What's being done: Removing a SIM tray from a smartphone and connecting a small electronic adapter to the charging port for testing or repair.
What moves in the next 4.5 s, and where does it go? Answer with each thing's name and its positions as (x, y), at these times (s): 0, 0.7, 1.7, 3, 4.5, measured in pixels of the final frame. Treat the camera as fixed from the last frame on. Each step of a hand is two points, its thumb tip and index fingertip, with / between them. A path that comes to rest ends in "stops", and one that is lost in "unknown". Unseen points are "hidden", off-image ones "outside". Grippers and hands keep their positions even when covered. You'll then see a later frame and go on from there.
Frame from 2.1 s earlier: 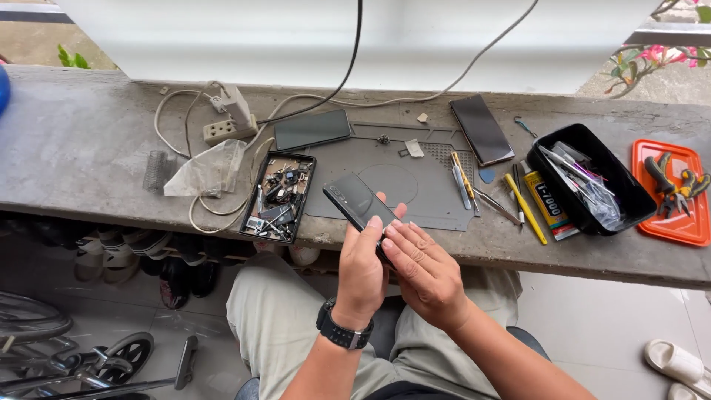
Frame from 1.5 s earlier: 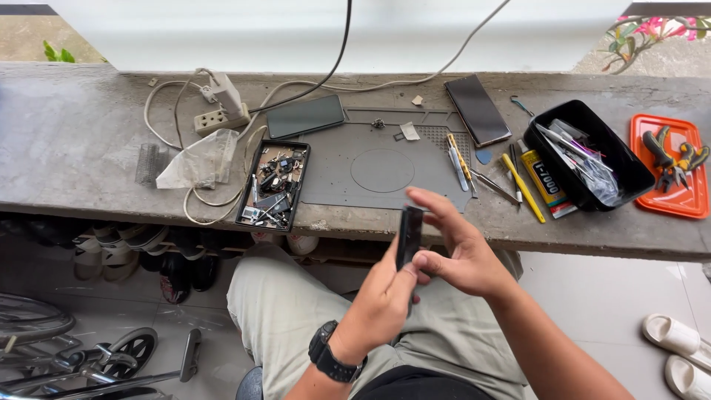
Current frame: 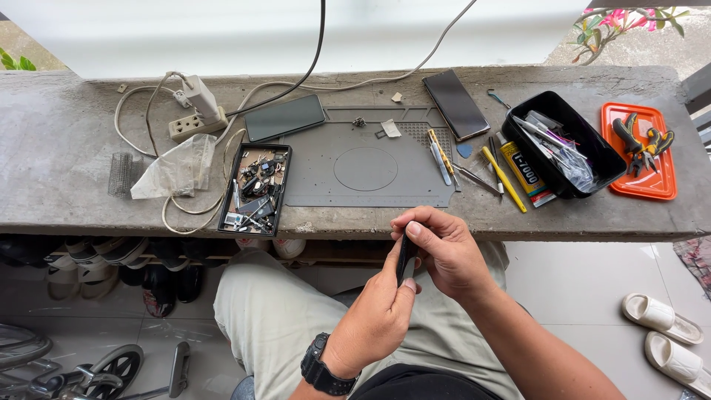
black smartphone: (404, 256) (391, 265) (379, 262) (377, 287) (375, 265)
left hand: (410, 279)/(409, 229) (373, 242)/(400, 235) (354, 238)/(383, 235) (376, 286)/(391, 260) (383, 260)/(378, 242)
right hand: (409, 226)/(397, 226) (426, 212)/(403, 218) (397, 253)/(385, 217) (422, 225)/(408, 236) (396, 229)/(395, 237)

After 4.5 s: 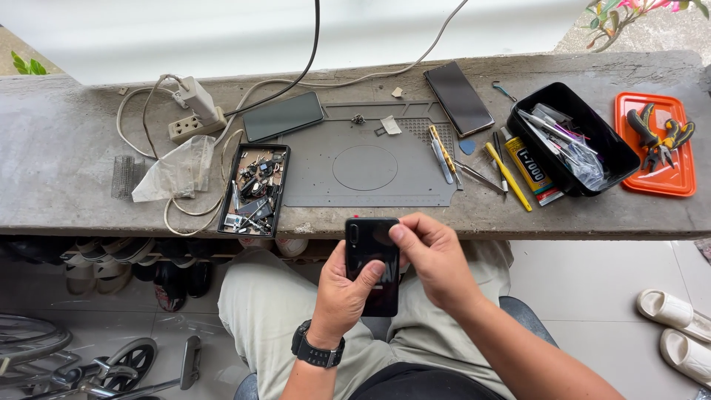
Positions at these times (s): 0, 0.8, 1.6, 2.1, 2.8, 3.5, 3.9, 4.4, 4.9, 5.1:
black smartphone: (372, 267) (346, 251) (330, 261) (346, 252) (341, 258) (328, 212) (349, 207) (355, 211) (358, 210) (350, 210)
black SIM tray: (380, 131) (380, 131) (380, 131) (380, 131) (380, 131) (380, 131) (375, 165) (369, 181) (379, 174) (371, 176)
small piece of beige tape: (391, 124) (391, 124) (391, 124) (391, 124) (391, 124) (385, 135) (386, 173) (377, 167) (399, 167) (403, 155)
left hand: (380, 261)/(376, 243) (346, 244)/(344, 227) (342, 249)/(331, 219) (375, 256)/(324, 224) (359, 251)/(338, 216) (339, 196)/(349, 176) (364, 201)/(370, 163) (374, 202)/(371, 171) (376, 196)/(372, 171) (368, 194)/(366, 174)
right hand: (394, 230)/(393, 238) (391, 279)/(388, 291) (373, 312)/(363, 308) (356, 272)/(365, 252) (398, 135)/(394, 133) (393, 124)/(388, 131) (393, 162)/(389, 161) (381, 178)/(380, 178) (412, 162)/(409, 168) (417, 153)/(416, 156)

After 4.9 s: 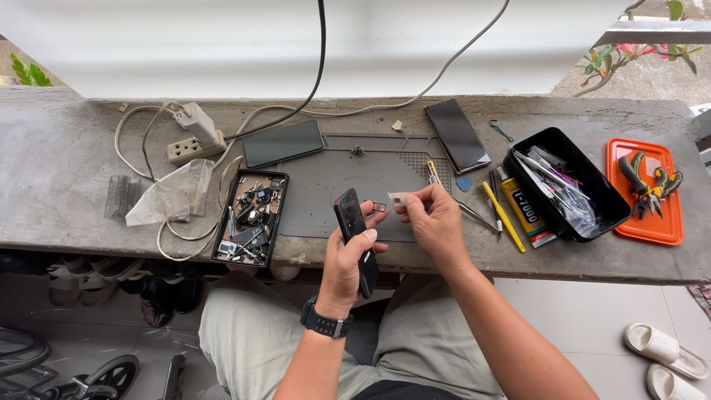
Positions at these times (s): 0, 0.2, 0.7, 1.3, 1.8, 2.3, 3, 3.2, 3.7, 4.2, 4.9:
black smartphone: (355, 242) (348, 242) (349, 236) (350, 222) (352, 230) (373, 279) (367, 285) (365, 285) (331, 285) (345, 270) (307, 267)
small piece of beige tape: (398, 200) (402, 188) (395, 197) (394, 201) (396, 207) (372, 217) (375, 231) (378, 232) (389, 200) (398, 172) (398, 172)
tiny white SIM card: (397, 201) hidden hidden hidden (396, 208) (387, 219) (374, 234) (370, 238) (352, 234) (358, 228) hidden
left hand: (374, 231)/(371, 204) (366, 228)/(365, 205) (375, 227)/(368, 218) (375, 228)/(360, 204) (344, 201)/(370, 194) (378, 229)/(378, 232) (368, 238)/(373, 244) (364, 238)/(370, 247) (346, 238)/(350, 241) (357, 226)/(363, 228) (325, 228)/(337, 220)
right hand: (411, 196)/(407, 201) (416, 187)/(415, 190) (409, 195)/(407, 187) (408, 200)/(408, 192) (412, 203)/(411, 195) (384, 222)/(387, 207) (383, 230)/(383, 222) (386, 225)/(389, 219) (391, 175)/(390, 175) (364, 219)/(356, 214) (378, 208)/(374, 206)

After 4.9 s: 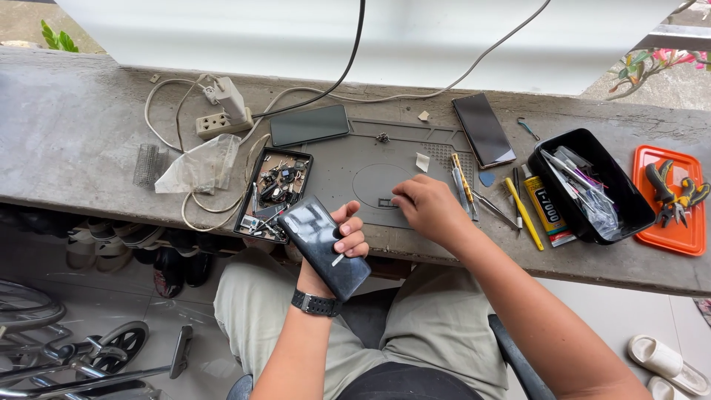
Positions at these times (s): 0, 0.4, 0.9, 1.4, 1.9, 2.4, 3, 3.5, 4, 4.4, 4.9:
black smartphone: (324, 248) (331, 250) (347, 258) (349, 263) (352, 262) (353, 263) (350, 264) (354, 269) stops
black SIM tray: (387, 202) (385, 203) (384, 220) (386, 221) (389, 222) (390, 223) stops
left hand: (345, 211)/(358, 204) (349, 214)/(363, 210) (374, 218)/(380, 216) (373, 221)/(375, 227) (374, 223)/(376, 228) (376, 224)/(378, 229) (377, 226)/(379, 230) (380, 225)/(386, 226) (374, 222)/(381, 228) stops
right hand: (398, 196)/(395, 193) (391, 202)/(397, 202) (399, 222)/(399, 224) (416, 220)/(411, 208) (410, 225)/(417, 209) (406, 229)/(411, 217) (413, 223)/(408, 220) (407, 232)/(403, 227) (410, 226)/(410, 219) stops

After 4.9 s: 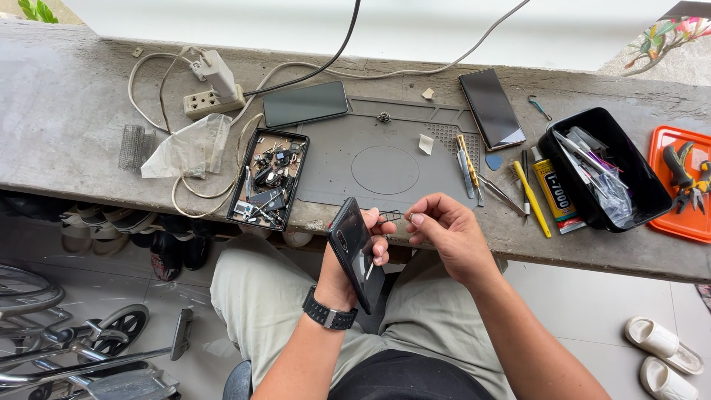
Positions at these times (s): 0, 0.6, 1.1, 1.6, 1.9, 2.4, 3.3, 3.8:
black smartphone: (357, 256) (361, 259) (367, 261) (373, 263) (372, 265) (373, 266) (385, 256) (381, 257)
black SIM tray: (392, 216) (396, 220) (399, 226) (403, 233) (403, 236) (404, 238) (416, 214) (420, 206)
tiny white SIM card: (409, 217) (404, 219) (405, 226) (407, 233) (406, 238) hidden hidden hidden
left hand: (375, 211)/(381, 219) (380, 215)/(385, 223) (388, 218)/(389, 226) (395, 222)/(389, 232) (394, 223)/(389, 232) (378, 211)/(396, 234) (388, 230)/(387, 220) (378, 245)/(380, 233)
right hand: (413, 215)/(414, 209) (412, 215)/(410, 210) (407, 224)/(404, 213) (406, 234)/(402, 227) (411, 236)/(403, 234) (412, 237)/(404, 236) (415, 221)/(414, 199) (419, 213)/(422, 191)

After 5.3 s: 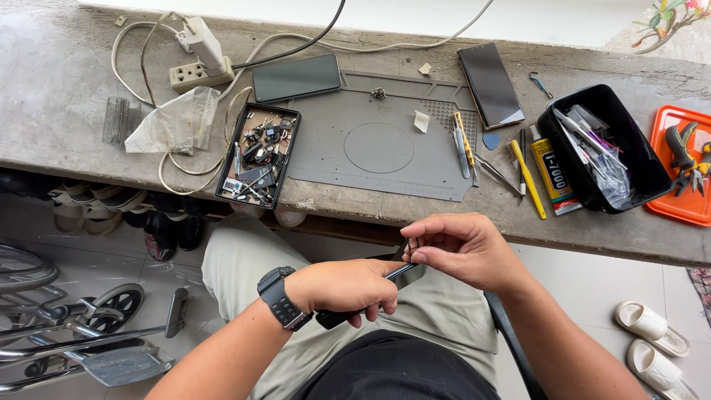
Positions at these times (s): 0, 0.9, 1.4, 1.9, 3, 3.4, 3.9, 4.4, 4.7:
black smartphone: (367, 296) (365, 296) (347, 306) (344, 307) (296, 226) (303, 240) (276, 234) (251, 240) (261, 226)
left hand: (395, 304)/(404, 293) (382, 296)/(394, 291) (362, 312)/(384, 301) (357, 311)/(376, 302) (258, 214)/(301, 217) (276, 237)/(313, 235) (225, 218)/(275, 225) (178, 217)/(233, 220) (191, 214)/(242, 208)
right hand: (410, 258)/(405, 238) (412, 262)/(401, 257) (392, 276)/(382, 266) (379, 271)/(360, 264) (316, 247)/(306, 221) (314, 259)/(304, 227) (301, 264)/(293, 228) (292, 276)/(295, 253) (302, 259)/(311, 244)

